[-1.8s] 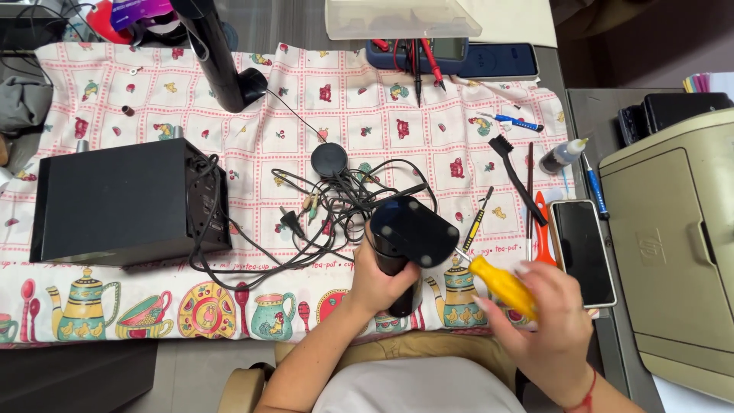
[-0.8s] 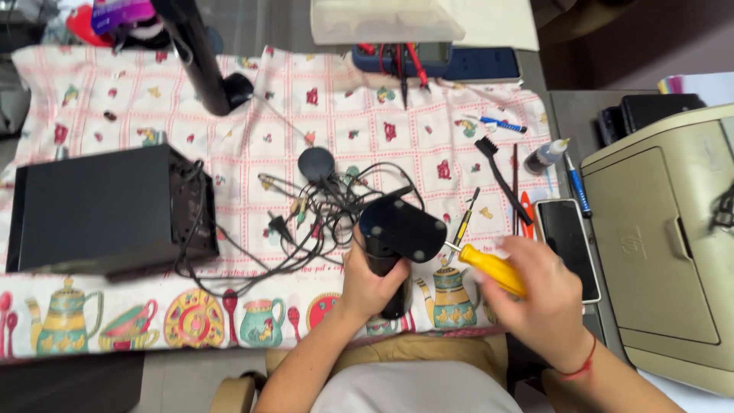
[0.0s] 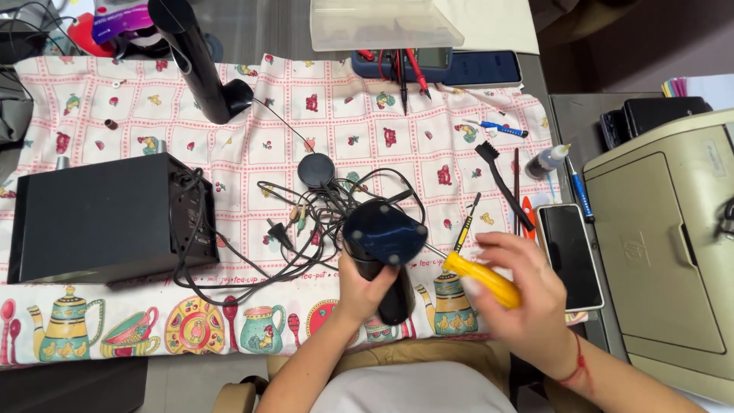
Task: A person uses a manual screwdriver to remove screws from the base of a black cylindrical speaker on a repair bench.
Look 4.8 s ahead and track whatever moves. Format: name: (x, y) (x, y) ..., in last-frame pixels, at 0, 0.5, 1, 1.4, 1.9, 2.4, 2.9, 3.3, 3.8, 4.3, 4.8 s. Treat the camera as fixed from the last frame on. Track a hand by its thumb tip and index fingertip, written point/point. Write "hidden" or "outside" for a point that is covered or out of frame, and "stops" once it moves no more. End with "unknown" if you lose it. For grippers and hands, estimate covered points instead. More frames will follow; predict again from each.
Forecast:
black cylindrical speaker with oval base: (385, 257) (386, 260) (389, 262) (384, 259) (382, 289) stops
yellow-handled screwdriver: (476, 275) (463, 284) (451, 299) (435, 308) (440, 271) (444, 231) (455, 247) (456, 250) (453, 252) (450, 245) (453, 242)
left hand: (397, 260)/(382, 234) (390, 275)/(388, 222) (389, 274)/(371, 233) (395, 261)/(400, 230) (399, 254)/(392, 232) (419, 260)/(403, 236) (409, 257)/(397, 224) (409, 256)/(396, 223) (407, 255)/(396, 231) stops
right hand: (468, 276)/(478, 257) (475, 293)/(460, 286) (464, 315)/(457, 294) (442, 344)/(444, 333) (434, 274)/(405, 266) (433, 221)/(436, 189) (483, 265)/(455, 248) (470, 265)/(460, 239) (447, 256)/(473, 248) (481, 266)/(461, 243) (451, 257)/(471, 250)

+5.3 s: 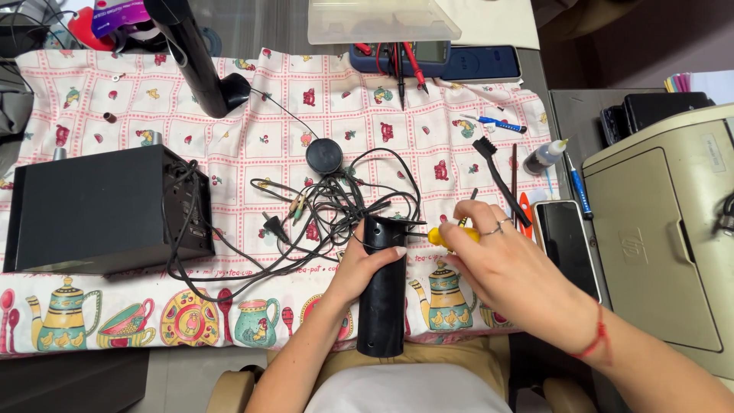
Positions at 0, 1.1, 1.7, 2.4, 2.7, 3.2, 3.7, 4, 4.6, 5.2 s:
yellow-handled screwdriver: (448, 236) (446, 249) (451, 264) (470, 296) (487, 308) (493, 283) (458, 277) (438, 265) (467, 276) (478, 280)
left hand: (401, 250)/(392, 228) (399, 252)/(391, 225) (408, 259)/(392, 227) (407, 259)/(394, 223) (405, 262)/(397, 228) (401, 261)/(407, 237) (400, 257)/(391, 224) (405, 258)/(392, 227) (412, 268)/(398, 222) (410, 265)/(392, 221)
right hand: (471, 256)/(452, 237) (463, 272)/(443, 257) (486, 278)/(464, 253) (468, 272)/(441, 301) (482, 287)/(463, 320) (499, 291)/(489, 284) (460, 301)/(471, 270) (465, 299)/(440, 268) (500, 291)/(467, 265) (469, 260)/(448, 285)

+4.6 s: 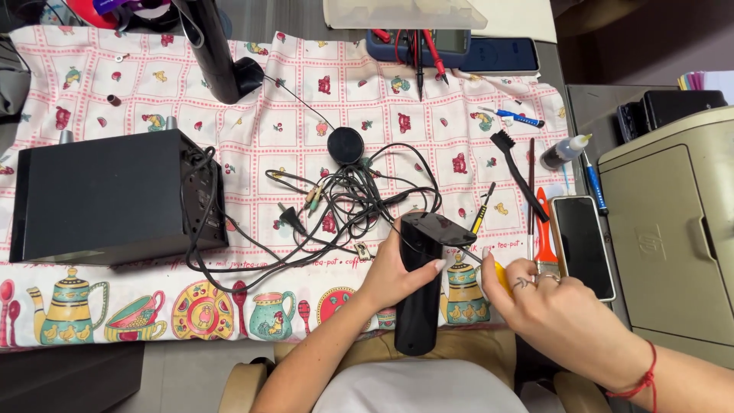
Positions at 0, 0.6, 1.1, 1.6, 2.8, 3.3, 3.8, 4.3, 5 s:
yellow-handled screwdriver: (495, 270) (507, 274) (492, 257) (499, 285) (485, 321) (489, 323) (499, 284) (492, 282) (497, 266)
left hand: (439, 261)/(423, 215) (436, 258)/(416, 213) (433, 251)/(415, 217) (436, 250)/(416, 212) (429, 270)/(420, 217) (428, 271)/(420, 218) (426, 254)/(409, 211) (426, 251)/(409, 210) (425, 247)/(405, 210)
right hand: (528, 286)/(495, 258) (498, 253)/(474, 278) (522, 265)/(497, 245) (492, 258)/(487, 287) (492, 299)/(473, 310) (492, 303)/(482, 321) (516, 326)/(528, 308) (517, 306)/(530, 292) (528, 280)/(534, 262)

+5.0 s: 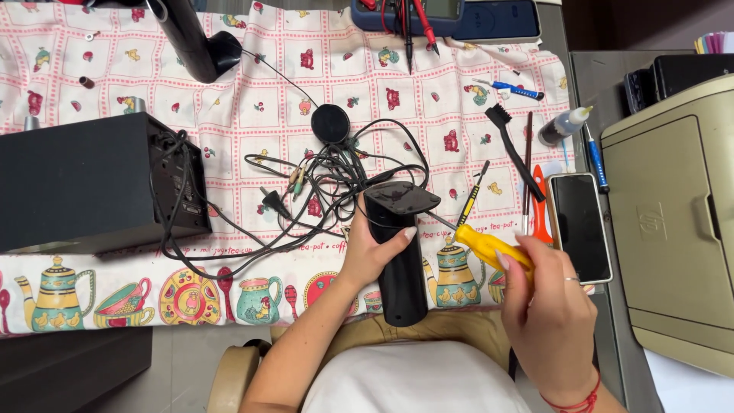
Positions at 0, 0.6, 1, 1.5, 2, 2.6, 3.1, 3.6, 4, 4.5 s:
black cylindrical speaker with oval base: (398, 250) (399, 252) (397, 252) (392, 263) (397, 260) (397, 256) (398, 257) (404, 263) stops
yellow-handled screwdriver: (483, 245) (476, 253) (480, 255) (547, 283) (498, 274) (489, 264) (463, 248) (468, 250) (475, 245) (480, 261)
left hand: (410, 227)/(391, 189) (411, 229)/(392, 192) (409, 230)/(391, 192) (399, 236)/(413, 214) (409, 242)/(407, 202) (408, 236)/(397, 197) (411, 230)/(395, 190) (420, 240)/(407, 197) stops
right hand: (514, 260)/(521, 242) (503, 266)/(502, 253) (485, 274)/(495, 254) (592, 284)/(594, 285) (515, 282)/(529, 272) (507, 287)/(524, 266) (501, 271)/(477, 250) (469, 280)/(497, 266) (506, 248)/(500, 243) (479, 247)/(484, 282)

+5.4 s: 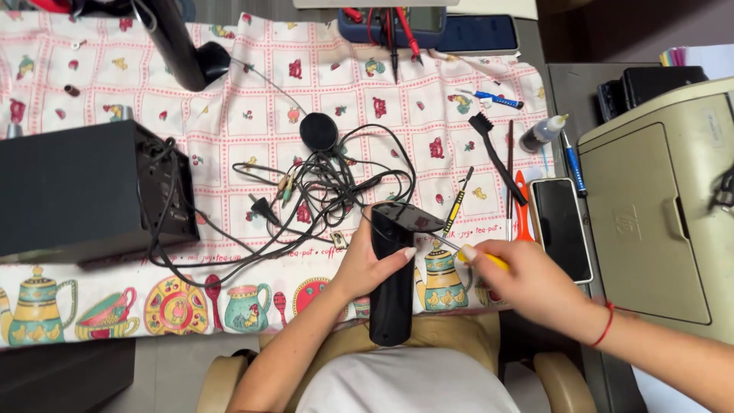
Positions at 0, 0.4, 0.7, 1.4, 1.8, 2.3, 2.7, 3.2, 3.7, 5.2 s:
yellow-handled screwdriver: (475, 257) (474, 294) (474, 304) (508, 235) (502, 227) (510, 236) (496, 281) (469, 289) (463, 283) (481, 269)
left hand: (408, 250)/(393, 208) (412, 253)/(400, 206) (411, 254)/(402, 208) (401, 247)/(384, 204) (400, 246)/(383, 203) (414, 257)/(395, 192) (418, 249)/(398, 196) stops
right hand: (473, 258)/(479, 279) (472, 277)/(456, 290) (473, 294)/(466, 303) (502, 238)/(507, 221) (496, 232)/(504, 216) (504, 242)/(511, 222) (492, 292)/(498, 266) (471, 303)/(471, 274) (465, 295)/(464, 270) (482, 271)/(497, 254)

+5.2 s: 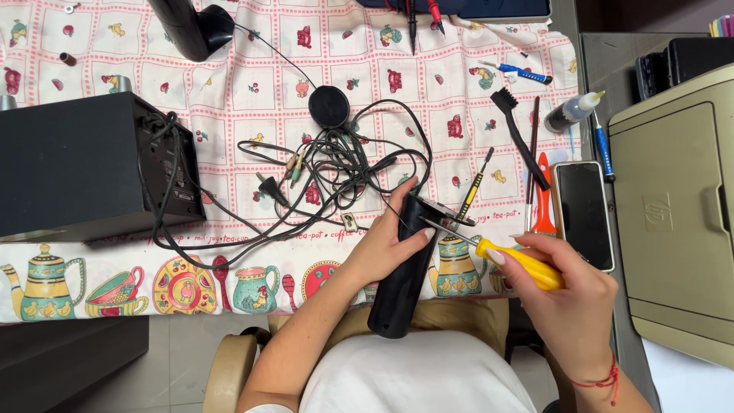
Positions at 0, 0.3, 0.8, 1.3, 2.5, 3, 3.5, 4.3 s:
black cylindrical speaker with oval base: (405, 264) (405, 264) (412, 263) (425, 238) (424, 246) stops
yellow-handled screwdriver: (502, 257) (484, 252) (475, 237) (498, 216) (490, 213) (498, 206) (498, 218) (488, 233)
left hand: (427, 231)/(415, 178) (427, 231)/(416, 179) (432, 227)/(417, 180) (435, 206)/(411, 157) (436, 206)/(419, 178) (436, 205)/(419, 179) (434, 206)/(417, 178) (438, 214)/(422, 179)
right hand: (503, 258)/(521, 242) (478, 265)/(498, 251) (491, 264)/(495, 262) (493, 234)/(509, 218) (480, 216)/(507, 196) (544, 226)/(525, 210) (511, 219)/(512, 202) (497, 257)/(503, 226)

